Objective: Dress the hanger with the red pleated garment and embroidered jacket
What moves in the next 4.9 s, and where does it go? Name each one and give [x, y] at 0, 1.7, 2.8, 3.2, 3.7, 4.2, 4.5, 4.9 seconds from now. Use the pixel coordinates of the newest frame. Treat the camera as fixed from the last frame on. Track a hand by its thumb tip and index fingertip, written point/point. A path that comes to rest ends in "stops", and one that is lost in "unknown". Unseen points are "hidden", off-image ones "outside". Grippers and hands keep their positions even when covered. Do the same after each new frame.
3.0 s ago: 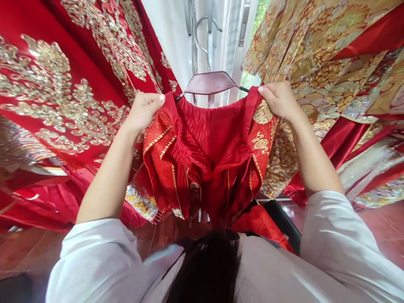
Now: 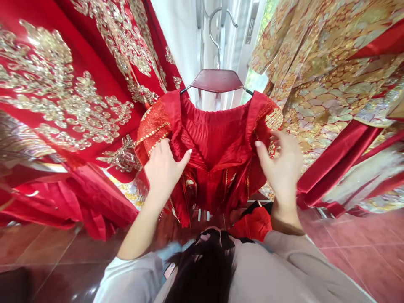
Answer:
left hand: [184, 148]/[170, 143] [184, 84]/[177, 86] [173, 85]/[171, 100] [203, 180]/[204, 183] [210, 177]/[209, 170] [213, 192]/[210, 194] [209, 194]/[211, 198] [207, 185]/[210, 185]
right hand: [255, 144]/[261, 137] [224, 77]/[239, 81] [266, 102]/[262, 109] [215, 176]/[217, 176] [212, 169]/[212, 171] [209, 184]/[210, 194] [210, 181]/[209, 193] [211, 179]/[210, 189]

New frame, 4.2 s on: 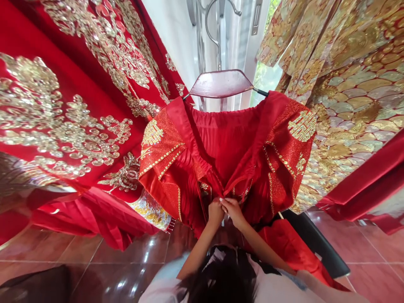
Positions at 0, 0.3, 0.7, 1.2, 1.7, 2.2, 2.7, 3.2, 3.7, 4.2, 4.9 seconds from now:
left hand: [225, 202]/[222, 204] [221, 205]/[224, 209] [219, 195]/[221, 196] [225, 190]/[221, 190] [224, 189]/[221, 187] [226, 194]/[226, 196] [213, 189]/[219, 191] [226, 196]/[229, 205] [219, 186]/[219, 186] [210, 182]/[207, 185] [216, 185]/[219, 184]
right hand: [220, 197]/[222, 207] [220, 196]/[220, 208] [221, 194]/[221, 204] [220, 178]/[217, 183] [218, 172]/[213, 179] [218, 177]/[220, 184] [223, 191]/[224, 199] [220, 188]/[216, 193] [218, 194]/[216, 199] [216, 192]/[215, 196] [220, 193]/[219, 198]

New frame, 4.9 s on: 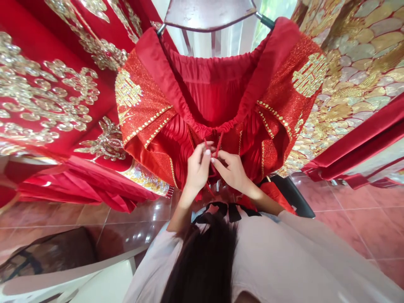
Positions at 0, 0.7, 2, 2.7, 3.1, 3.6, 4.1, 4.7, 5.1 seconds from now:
red pleated garment: [215, 128] [216, 129] [216, 130] [216, 129] [218, 130] [218, 129] [217, 132] [215, 137] [217, 128]
left hand: [207, 152]/[211, 151] [208, 121]/[198, 112] [170, 86]/[169, 88] [217, 93]/[211, 95] [213, 99]/[209, 99] [206, 84]/[199, 87] [205, 80]/[198, 87] [175, 53]/[170, 36] [139, 38]/[147, 63]
right hand: [212, 159]/[211, 164] [237, 114]/[238, 114] [234, 100]/[237, 99] [220, 86]/[214, 84] [219, 92]/[219, 95] [228, 71]/[229, 85] [229, 75]/[238, 83] [285, 58]/[279, 57] [295, 30]/[310, 59]

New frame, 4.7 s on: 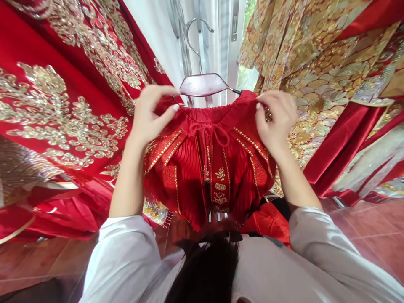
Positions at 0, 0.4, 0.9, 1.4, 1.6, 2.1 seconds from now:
red pleated garment: [211, 158] [213, 151] [207, 144] stops
gold-embroidered red jacket: [266, 225] [266, 225] [266, 225] [266, 225] [271, 220] [238, 204]
left hand: [183, 108]/[180, 98] [161, 99]/[163, 110] [181, 156]/[173, 148] [268, 216]/[267, 214] [264, 212]/[260, 214] [205, 199]/[199, 207]
right hand: [251, 107]/[248, 105] [256, 91]/[270, 105] [271, 138]/[270, 143] [265, 201]/[269, 207] [265, 200]/[274, 208] [248, 208]/[243, 201]

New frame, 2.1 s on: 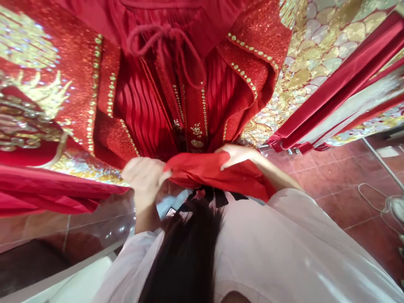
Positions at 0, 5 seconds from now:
red pleated garment: [170, 84] [177, 108]
gold-embroidered red jacket: [211, 173] [101, 160]
left hand: [170, 166]/[164, 174] outside

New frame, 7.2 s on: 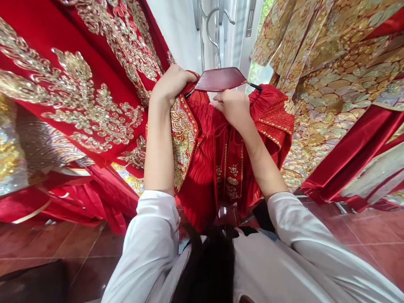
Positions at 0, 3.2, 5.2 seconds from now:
red pleated garment: [227, 156] [219, 152] [219, 152]
gold-embroidered red jacket: [181, 139] [216, 99] [204, 130]
left hand: [199, 80]/[201, 82] [245, 52]/[256, 50] [221, 135]/[235, 125]
right hand: [212, 102]/[216, 105] [323, 64]/[314, 64] [257, 162]/[253, 162]

